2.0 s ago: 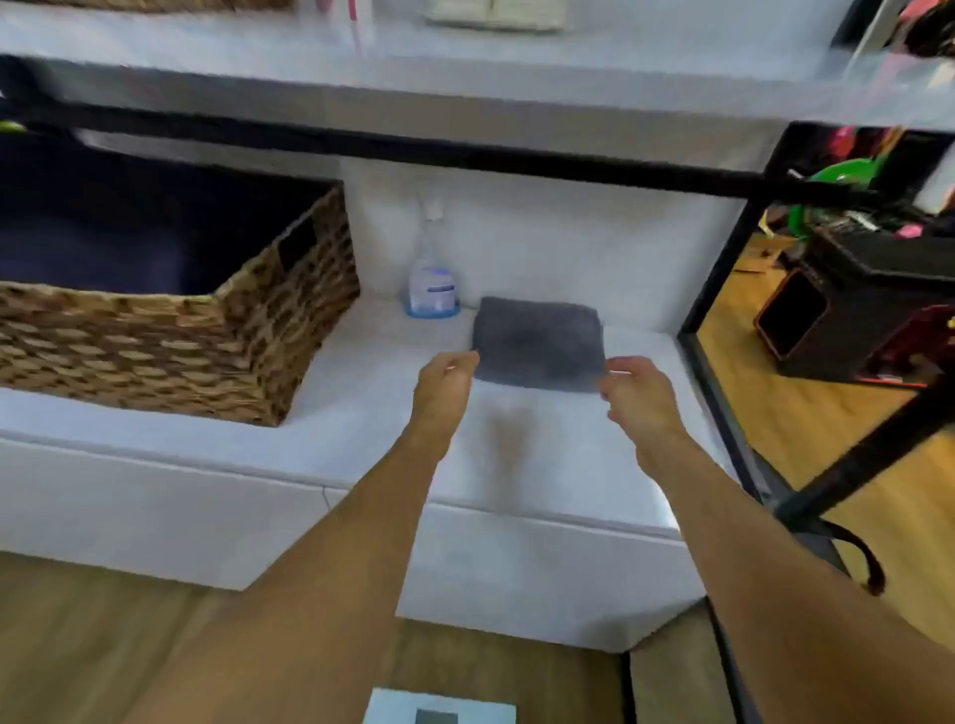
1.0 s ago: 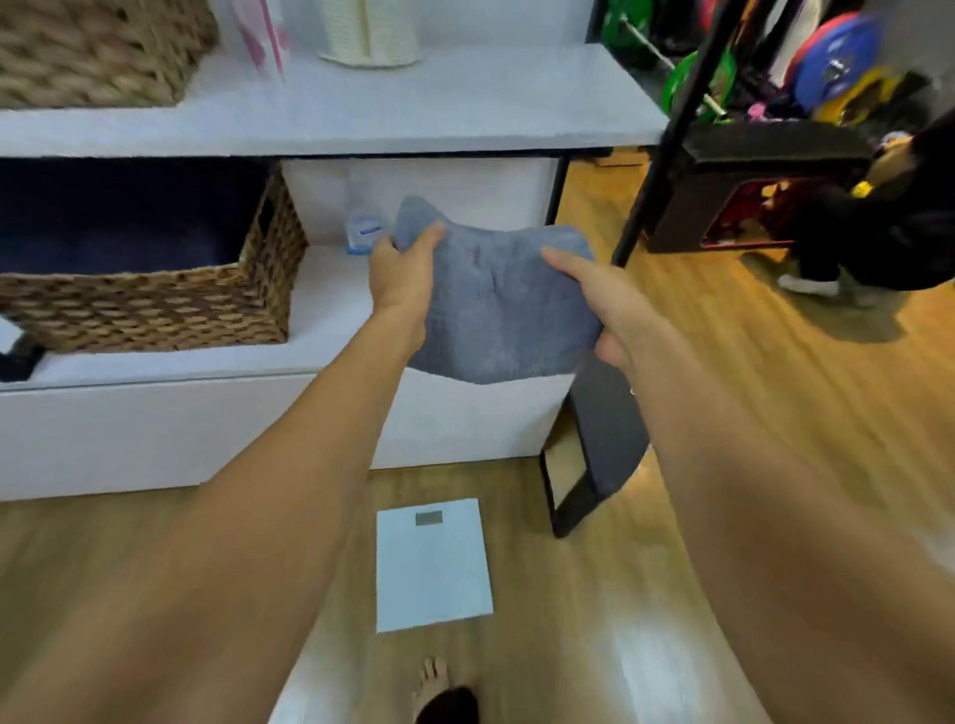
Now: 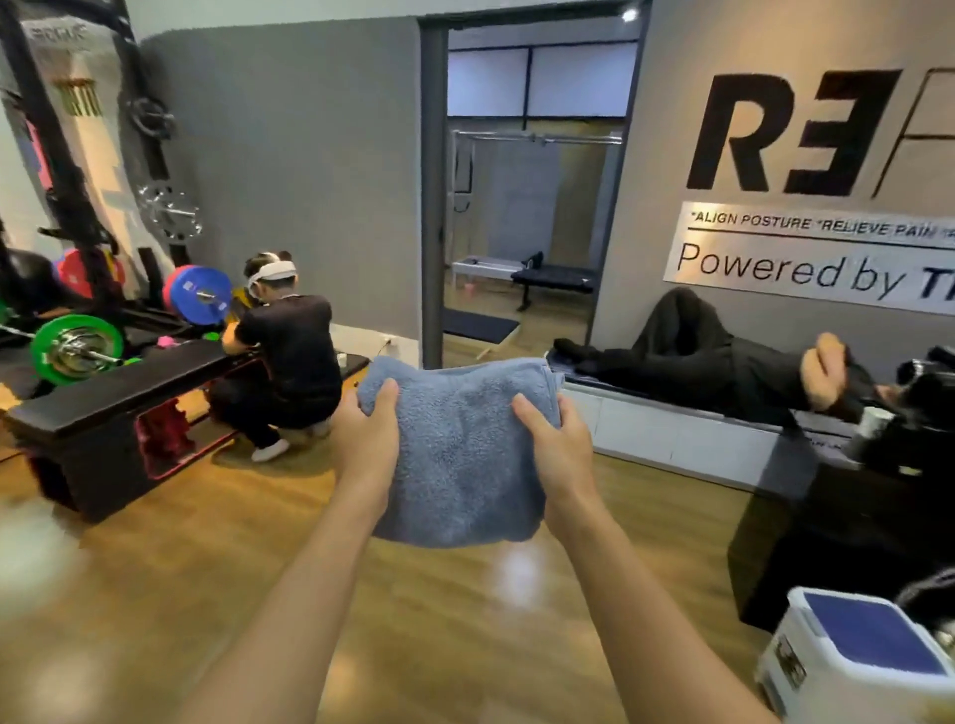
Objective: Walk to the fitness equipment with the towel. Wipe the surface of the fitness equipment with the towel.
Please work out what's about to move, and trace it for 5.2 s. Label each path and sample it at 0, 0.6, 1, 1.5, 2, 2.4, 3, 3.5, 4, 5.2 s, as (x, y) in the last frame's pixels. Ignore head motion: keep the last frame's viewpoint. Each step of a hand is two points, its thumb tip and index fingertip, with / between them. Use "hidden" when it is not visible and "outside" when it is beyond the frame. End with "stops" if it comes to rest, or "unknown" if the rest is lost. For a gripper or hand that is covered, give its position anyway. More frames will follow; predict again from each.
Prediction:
grey-blue folded towel: (460, 454) (498, 285) (489, 250) (504, 228) (520, 228) (538, 229) (550, 227) (543, 231) (532, 246) (528, 273)
left hand: (388, 380)/(388, 389) (468, 259)/(464, 267) (470, 234)/(470, 239) (491, 215)/(491, 219) (512, 219)/(513, 221) (530, 221)/(530, 224) (541, 222)/(541, 226) (534, 234)/(534, 235) (524, 253)/(524, 255) (519, 267)/(516, 270)
right hand: (518, 397)/(519, 389) (520, 262)/(522, 262) (506, 235)/(507, 234) (517, 220)/(518, 220) (530, 220)/(531, 223) (547, 223)/(548, 225) (556, 220)/(557, 221) (547, 226)/(548, 226) (535, 245)/(536, 245) (523, 273)/(524, 273)

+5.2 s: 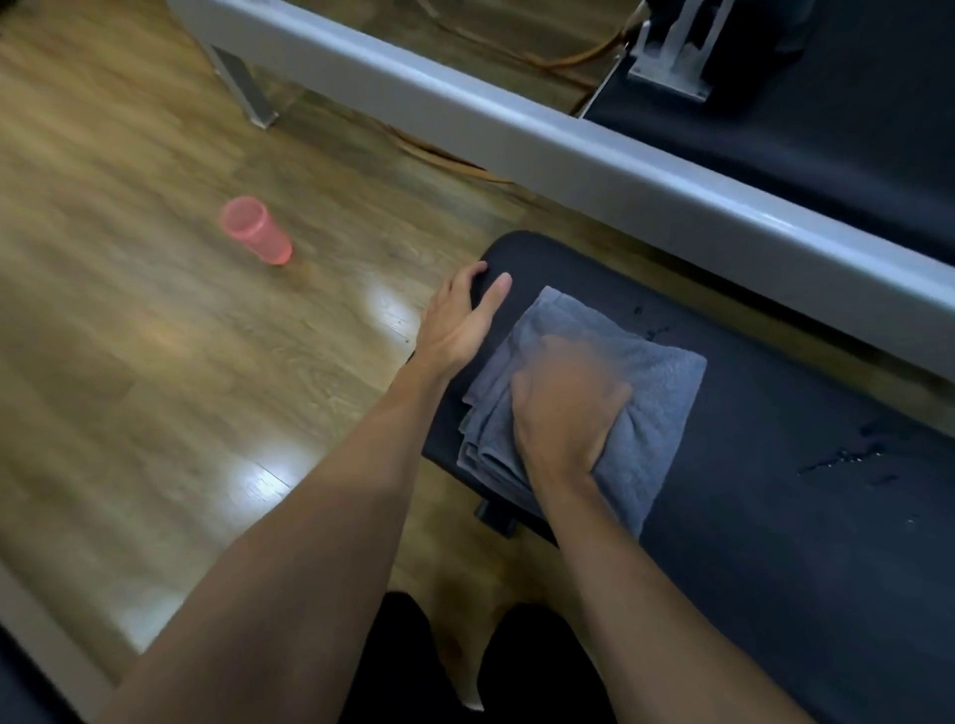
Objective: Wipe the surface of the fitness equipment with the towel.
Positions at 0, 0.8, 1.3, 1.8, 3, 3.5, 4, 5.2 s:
grey-blue folded towel: (582, 411) (548, 281) (481, 427) (638, 313) (702, 336) (686, 564) (787, 382) (890, 468)
left hand: (508, 271)/(485, 263) (434, 227)/(489, 258) (424, 242)/(461, 266) (550, 232)/(554, 252) (642, 256)/(639, 267) (721, 361)/(696, 342) (738, 300)/(730, 297) (835, 369)/(832, 338)
right hand: (534, 369)/(550, 356) (508, 230)/(524, 224) (420, 390)/(439, 382) (605, 254)/(622, 247) (675, 260)/(694, 262) (647, 512)/(666, 500) (761, 303)/(782, 304) (882, 401)/(901, 401)

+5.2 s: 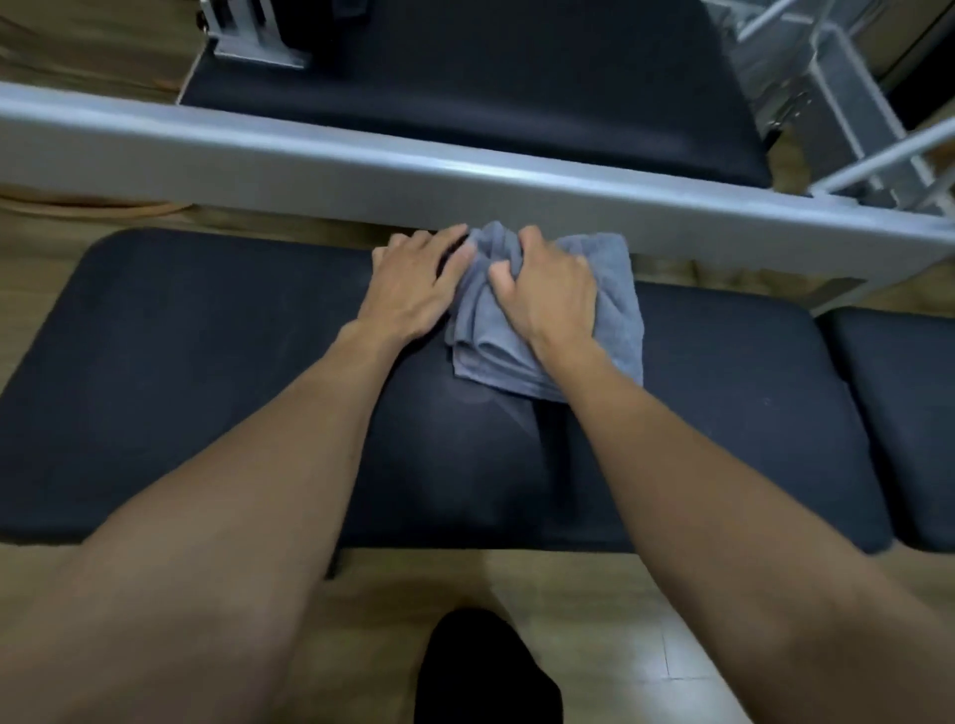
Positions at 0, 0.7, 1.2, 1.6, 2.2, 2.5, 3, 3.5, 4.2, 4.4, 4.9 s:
grey-blue folded towel: (545, 312) (631, 337) (690, 466) (707, 399) (764, 459) (770, 488) (755, 336) (859, 512) (885, 459) (942, 467) outside
left hand: (465, 246)/(461, 226) (541, 266)/(528, 278) (561, 273)/(536, 268) (579, 251)/(568, 270) (615, 267)/(583, 268) (619, 265)/(580, 278) (656, 248)/(597, 288) (793, 272)/(730, 302) (798, 268)/(731, 303) (796, 276)/(721, 301) (848, 277)/(795, 300)
right hand: (509, 259)/(526, 255) (596, 281)/(611, 286) (647, 421)/(663, 424) (674, 345)/(686, 356) (729, 408)/(749, 417) (748, 432)/(758, 445) (736, 273)/(742, 285) (826, 468)/(843, 479) (843, 405)/(858, 417) (942, 414)/(953, 427) (949, 392)/(928, 371)

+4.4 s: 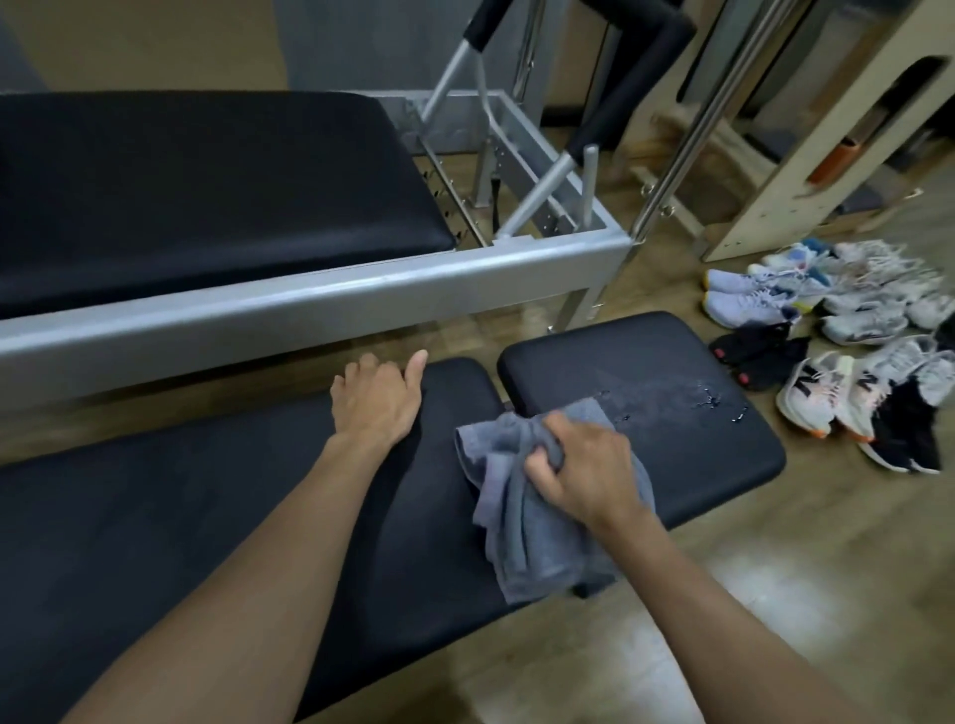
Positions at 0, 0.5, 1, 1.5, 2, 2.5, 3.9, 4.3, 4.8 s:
grey-blue folded towel: (552, 496) (620, 427) (575, 357) (632, 487) (596, 353) (671, 432) (730, 418) (661, 324) (749, 443)
left hand: (416, 352)/(390, 383) (466, 335)/(451, 361) (507, 292)/(516, 314) (565, 345)/(540, 348) (534, 317)/(526, 351) (543, 303)/(536, 344) (579, 302)/(570, 346) (580, 306)/(570, 342) (579, 322)/(573, 357)
right hand: (537, 447)/(555, 452) (567, 411)/(573, 386) (519, 342)/(532, 333) (579, 481)/(592, 469) (544, 330)/(560, 331) (621, 417)/(637, 417) (684, 392)/(699, 401) (627, 283)/(638, 294) (715, 400)/(731, 412)

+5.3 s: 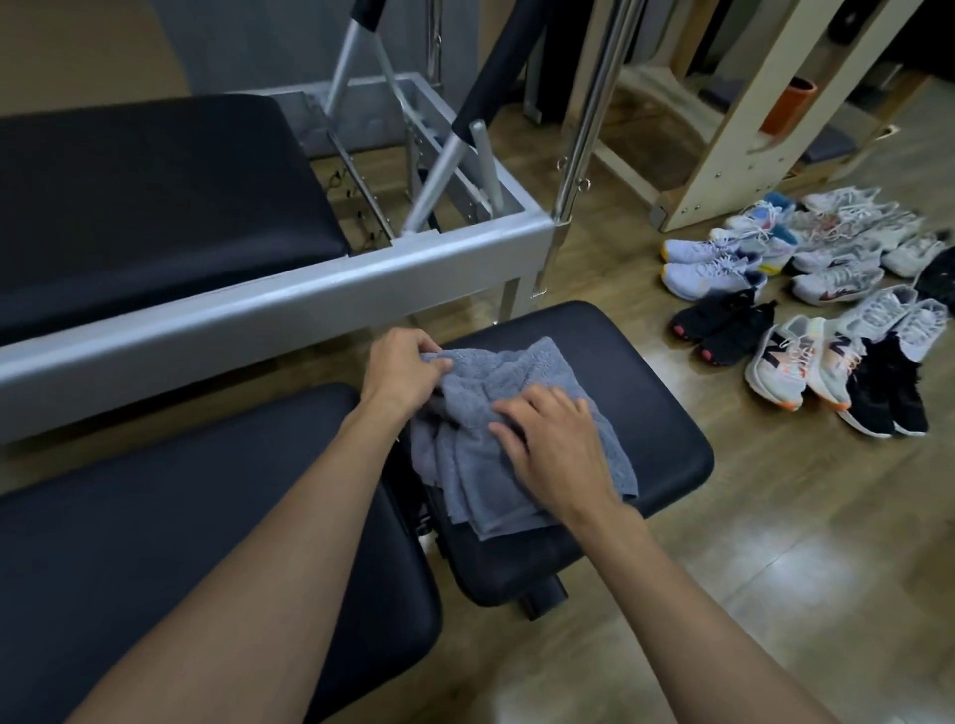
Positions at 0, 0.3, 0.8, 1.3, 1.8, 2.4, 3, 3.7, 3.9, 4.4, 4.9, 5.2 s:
grey-blue folded towel: (516, 434) (506, 431) (514, 393) (494, 264) (512, 438) (489, 422) (520, 534) (518, 391) (601, 473) (547, 317) (646, 460) (602, 347)
left hand: (451, 362)/(444, 360) (463, 333)/(440, 349) (463, 339)/(442, 340) (438, 176)/(416, 168) (479, 430)/(477, 440) (387, 314)/(403, 351) (445, 376)/(417, 353) (438, 345)/(399, 316) (485, 346)/(468, 327) (495, 304)/(478, 288) (525, 311)/(508, 323) (523, 303)/(513, 331)
right hand: (496, 420)/(501, 414) (472, 380)/(474, 392) (540, 298)/(545, 294) (579, 189)/(588, 162) (621, 408)/(575, 400) (439, 393)/(468, 388) (465, 499)/(491, 488) (461, 369)/(483, 364) (551, 445)/(570, 438) (503, 286)/(521, 295) (605, 425)/(628, 439) (565, 313)/(583, 318)

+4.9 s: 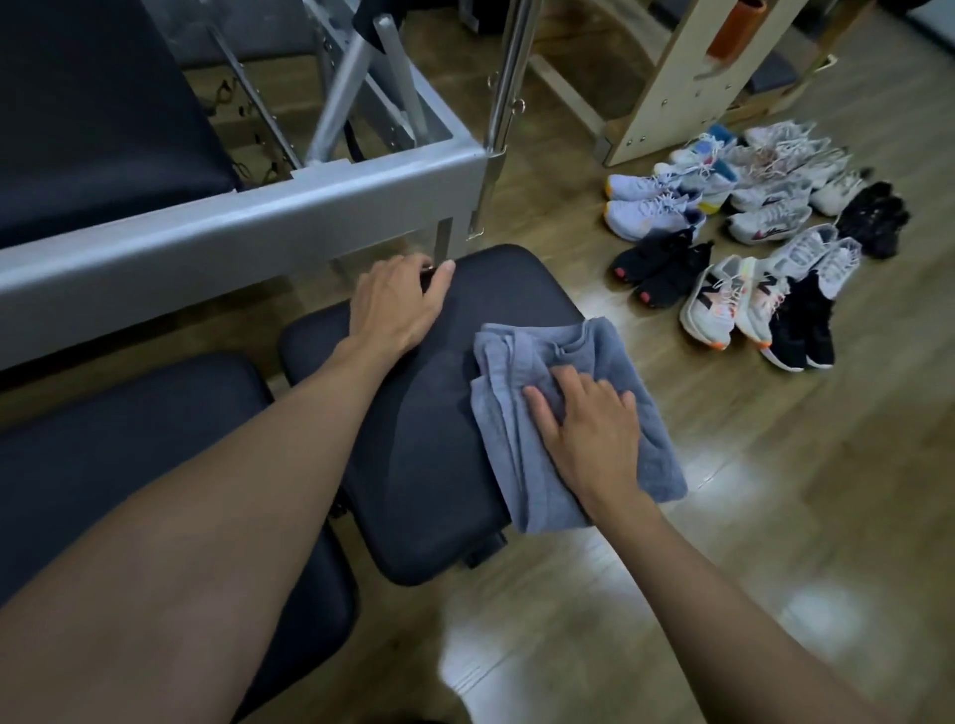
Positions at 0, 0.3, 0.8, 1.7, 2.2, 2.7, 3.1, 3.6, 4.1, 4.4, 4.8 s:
grey-blue folded towel: (575, 422) (532, 299) (567, 352) (158, 680) (130, 417) outside outside outside outside outside outside
left hand: (445, 259)/(429, 272) (442, 249)/(435, 282) (463, 299)/(452, 292) outside outside outside outside outside outside outside outside
right hand: (533, 386)/(558, 398) (492, 260)/(513, 265) (540, 302)/(560, 312) (92, 620)/(170, 574) (67, 347)/(126, 342) outside outside outside outside outside outside

